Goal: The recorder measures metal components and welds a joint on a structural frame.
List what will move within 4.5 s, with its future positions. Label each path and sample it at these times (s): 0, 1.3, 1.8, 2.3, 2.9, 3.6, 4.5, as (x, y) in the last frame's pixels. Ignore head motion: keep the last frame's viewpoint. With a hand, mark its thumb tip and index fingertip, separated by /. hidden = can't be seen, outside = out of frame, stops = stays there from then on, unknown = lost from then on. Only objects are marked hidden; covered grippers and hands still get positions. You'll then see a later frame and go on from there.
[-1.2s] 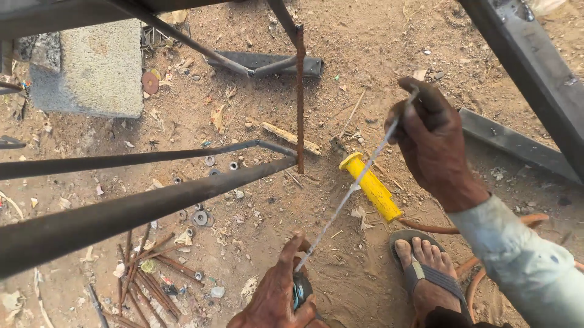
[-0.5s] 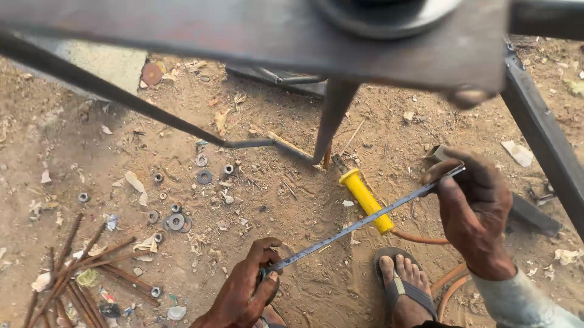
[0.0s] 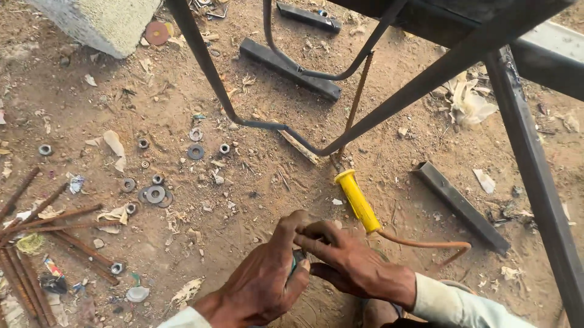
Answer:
blue and black tape measure: (297, 264) (239, 237) stops
yellow welding electrode holder with rod and cable: (357, 199) (357, 199) (355, 172) (378, 199) (421, 261) (401, 262) (400, 253)
left hand: (300, 268)/(301, 212) (350, 53)/(346, 62) (348, 54)/(351, 66) (345, 55)/(359, 71) (346, 51)/(363, 70) (356, 60)/(359, 77) (359, 57)/(361, 65)
right hand: (316, 270)/(300, 238) (367, 168)/(379, 156) (357, 190)/(367, 172) (370, 214)/(388, 198) (391, 257)/(395, 253) (402, 273)/(397, 255) (407, 259)/(399, 239)

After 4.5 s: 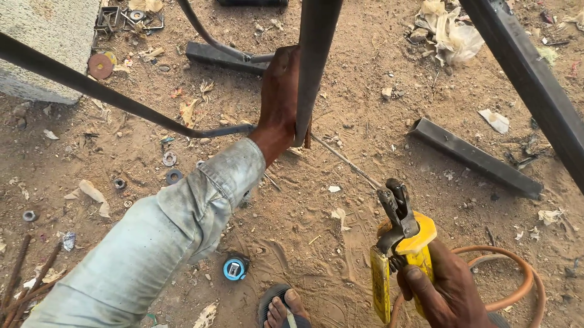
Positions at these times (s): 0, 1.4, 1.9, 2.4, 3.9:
yellow welding electrode holder with rod and cable: (405, 251) (409, 242) (405, 247) (408, 241) (417, 232)
left hand: (303, 52)/(311, 58) (307, 49)/(295, 54) (315, 64)/(300, 54) (302, 41)/(291, 54) (293, 39)/(284, 56)
right hand: (408, 264)/(398, 239) (414, 257)/(402, 241) (411, 260)/(401, 245) (402, 272)/(403, 222) (402, 270)/(423, 211)

